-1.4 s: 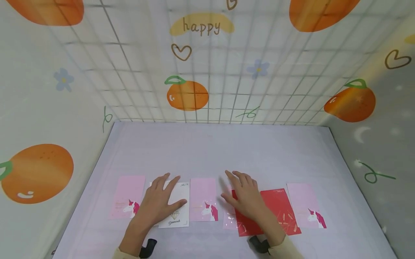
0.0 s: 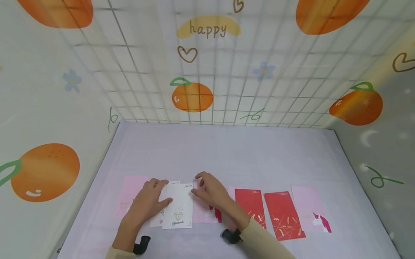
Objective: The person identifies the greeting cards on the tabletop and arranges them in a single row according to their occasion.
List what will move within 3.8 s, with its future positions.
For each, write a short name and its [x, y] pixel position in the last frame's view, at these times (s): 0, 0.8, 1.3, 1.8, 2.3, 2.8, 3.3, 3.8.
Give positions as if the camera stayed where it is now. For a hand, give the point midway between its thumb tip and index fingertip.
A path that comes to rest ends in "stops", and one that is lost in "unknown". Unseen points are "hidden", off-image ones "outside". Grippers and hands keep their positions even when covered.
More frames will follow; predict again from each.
white diamond greeting card: [178, 206] [178, 206] [178, 207] [178, 207] [178, 207] [180, 204] [184, 193] [196, 186]
left hand: [169, 190] [169, 191] [171, 193] [173, 195] [172, 194] [174, 188] [176, 185] [183, 191]
right hand: [193, 184] [190, 189] [190, 188] [190, 190] [191, 190] [192, 188] [199, 180] [211, 175]

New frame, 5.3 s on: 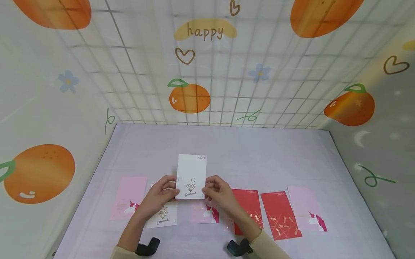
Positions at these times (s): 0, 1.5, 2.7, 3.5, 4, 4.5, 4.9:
white diamond greeting card: [191, 177] [159, 139] [155, 144] stops
left hand: [178, 185] [146, 146] [142, 149] [149, 154] [158, 165] [164, 174] [158, 176]
right hand: [202, 186] [170, 149] [165, 152] [173, 155] [181, 167] [183, 177] [182, 177]

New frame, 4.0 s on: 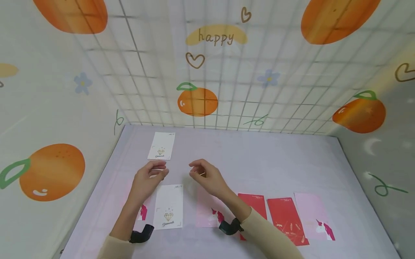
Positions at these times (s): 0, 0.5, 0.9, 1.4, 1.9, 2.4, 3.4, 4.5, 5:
white diamond greeting card: [169, 206] [169, 206] [169, 206] [169, 206] [169, 206] [168, 206] [169, 205] [173, 192] [176, 179]
left hand: [166, 167] [171, 176] [165, 178] [160, 186] [159, 189] [159, 191] [161, 188] [161, 195] [164, 185]
right hand: [188, 170] [190, 179] [189, 179] [182, 184] [181, 186] [181, 186] [181, 185] [186, 175] [188, 182]

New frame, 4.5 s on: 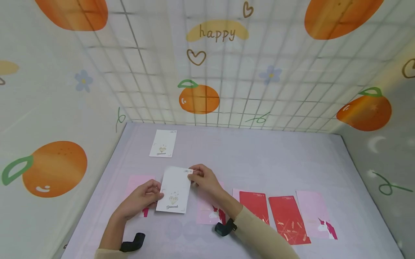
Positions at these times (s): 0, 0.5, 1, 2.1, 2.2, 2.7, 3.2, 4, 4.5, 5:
white diamond greeting card: [174, 190] [177, 177] [180, 177] [183, 152] [183, 148] [184, 141] [186, 144] stops
left hand: [162, 193] [166, 183] [168, 182] [170, 156] [171, 152] [172, 144] [174, 146] [174, 146] [179, 146] [187, 161]
right hand: [187, 173] [189, 180] [191, 182] [194, 158] [194, 155] [195, 148] [194, 150] [195, 148] [200, 146] [213, 159]

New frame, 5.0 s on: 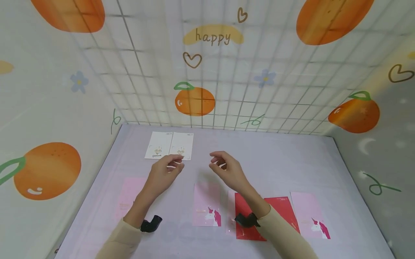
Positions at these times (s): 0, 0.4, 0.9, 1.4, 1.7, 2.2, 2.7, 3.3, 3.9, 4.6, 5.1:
left hand: [182, 162] [188, 171] [208, 179] [227, 187] [233, 192] [237, 198] [237, 199] [236, 202] stops
right hand: [209, 160] [215, 169] [239, 175] [256, 183] [259, 190] [255, 200] stops

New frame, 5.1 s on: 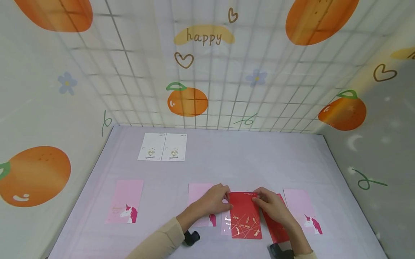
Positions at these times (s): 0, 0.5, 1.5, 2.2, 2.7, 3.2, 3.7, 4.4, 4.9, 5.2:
red greeting card with gold pattern: [245, 215] [244, 210] [244, 202] [240, 192] [238, 189] [237, 188] [227, 181] [205, 181] [199, 175] [197, 164]
left hand: [230, 203] [231, 199] [230, 205] [227, 199] [225, 196] [223, 195] [213, 188] [192, 188] [185, 182] [184, 171]
right hand: [249, 197] [251, 194] [253, 189] [250, 191] [249, 193] [247, 193] [237, 186] [217, 186] [210, 179] [209, 168]

